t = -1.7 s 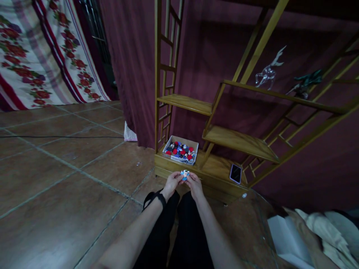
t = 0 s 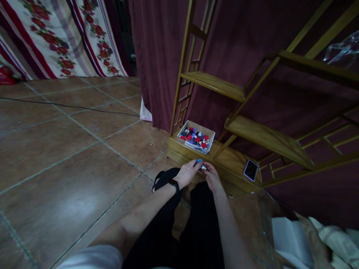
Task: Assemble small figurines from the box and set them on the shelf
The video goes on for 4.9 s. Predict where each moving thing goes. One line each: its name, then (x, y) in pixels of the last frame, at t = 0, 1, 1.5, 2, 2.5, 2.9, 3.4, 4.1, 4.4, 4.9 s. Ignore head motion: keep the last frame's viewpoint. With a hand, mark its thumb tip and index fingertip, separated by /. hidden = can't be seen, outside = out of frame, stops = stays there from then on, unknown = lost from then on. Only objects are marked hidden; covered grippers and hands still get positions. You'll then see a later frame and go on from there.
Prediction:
left hand: (198, 170)/(204, 163) (201, 162)/(200, 163) (200, 161)/(200, 163) (200, 161)/(200, 163) (201, 162)/(201, 162) stops
right hand: (203, 170)/(205, 164) (203, 163)/(203, 162) stops

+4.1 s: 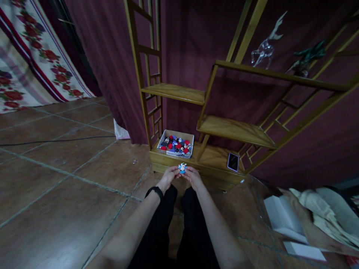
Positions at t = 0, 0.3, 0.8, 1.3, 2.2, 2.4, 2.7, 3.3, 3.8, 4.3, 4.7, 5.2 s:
small blue and white figurine with base: (182, 169) (183, 168) (183, 167) (183, 168) (185, 168) (186, 168) (187, 168) (219, 121) (209, 118) stops
left hand: (182, 171)/(182, 169) (182, 170)/(180, 167) (183, 171)/(180, 167) (182, 169)/(181, 169) (183, 170)/(183, 167) (184, 171)/(184, 167) (184, 171)/(184, 166) (183, 168)/(183, 167) (184, 168)/(184, 170) (185, 169)/(184, 171) (182, 163)/(182, 165) (180, 141)/(180, 141)
right hand: (185, 169)/(184, 169) (184, 170)/(183, 166) (183, 171)/(183, 166) (185, 169)/(185, 167) (186, 169)/(185, 166) (187, 168)/(186, 167) (187, 169)/(186, 167) (218, 120)/(220, 119) (206, 118)/(208, 117) (204, 119)/(207, 117) (204, 120)/(206, 118) (203, 122)/(206, 116)

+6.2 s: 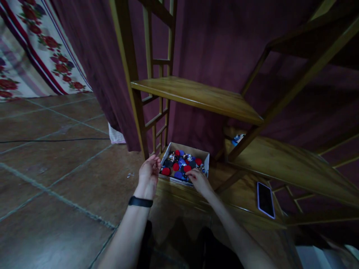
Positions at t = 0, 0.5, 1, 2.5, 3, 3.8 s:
round light blue figurine base: hidden hidden hidden (188, 167) (169, 163) (154, 158)
left hand: (157, 162)/(155, 156) (154, 158)/(152, 153) (157, 158)/(156, 154) (175, 165)/(175, 161) (173, 163)/(173, 160) (157, 159)/(156, 155)
right hand: (189, 177)/(183, 176) (190, 179)/(188, 179) (185, 177)/(184, 169) (193, 168)/(190, 169) (201, 168)/(197, 169) (193, 167)/(192, 162)

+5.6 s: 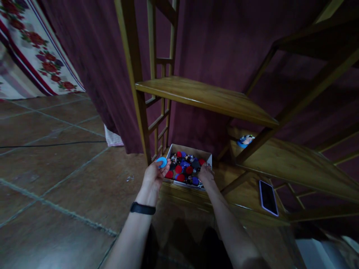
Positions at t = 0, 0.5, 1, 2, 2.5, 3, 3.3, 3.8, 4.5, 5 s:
round light blue figurine base: (161, 162) (185, 172) (194, 175) (197, 177) (199, 177) (197, 179) (196, 180) (196, 178) (197, 180) (199, 181)
left hand: (164, 163)/(164, 159) (184, 170)/(186, 169) (192, 173)/(194, 172) (197, 174)/(198, 174) (199, 174)/(198, 175) (196, 175)/(193, 178) (195, 177)/(193, 179) (194, 174)/(192, 175) (196, 177)/(195, 175) (197, 176)/(196, 176)
right hand: (198, 174)/(202, 167) (200, 177)/(201, 171) (200, 174)/(204, 169) (203, 175)/(203, 169) (203, 175)/(203, 170) (200, 177)/(200, 171) (199, 178)/(198, 173) (199, 175)/(200, 166) (201, 176)/(197, 174) (202, 176)/(199, 174)

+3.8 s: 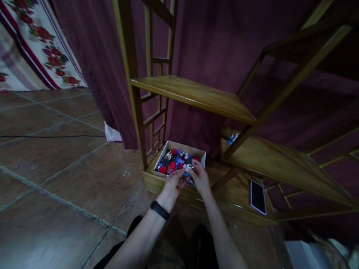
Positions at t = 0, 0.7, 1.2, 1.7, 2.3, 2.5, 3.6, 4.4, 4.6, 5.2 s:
small blue and white figurine: (189, 168) (188, 170) (189, 170) (187, 169) (187, 167) (188, 167) (187, 171) (182, 169) (181, 168) (186, 168)
right hand: (190, 170)/(191, 162) (191, 171)/(189, 169) (192, 171)/(190, 169) (192, 170)/(190, 169) (191, 169)/(190, 169) (191, 170)/(191, 166) (195, 171)/(192, 170) (184, 170)/(185, 168) (184, 171)/(184, 169) (190, 171)/(190, 167)

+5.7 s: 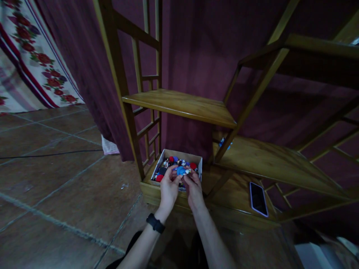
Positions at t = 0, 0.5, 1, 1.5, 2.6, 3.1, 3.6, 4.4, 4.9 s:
round light blue figurine base: (181, 171) (181, 176) (182, 179) stops
small blue and white figurine: (187, 170) (181, 171) (183, 174) (179, 174) (184, 174) stops
left hand: (183, 176)/(178, 168) (179, 175)/(178, 172) (179, 179)/(178, 176) (178, 177)/(177, 176) (182, 177)/(180, 175) (182, 179)/(180, 177) (179, 177)/(178, 174) stops
right hand: (186, 175)/(188, 168) (188, 175)/(187, 171) (187, 177)/(187, 175) (184, 178)/(183, 175) (186, 176)/(184, 174) (185, 177)/(182, 176) (185, 175)/(183, 173) stops

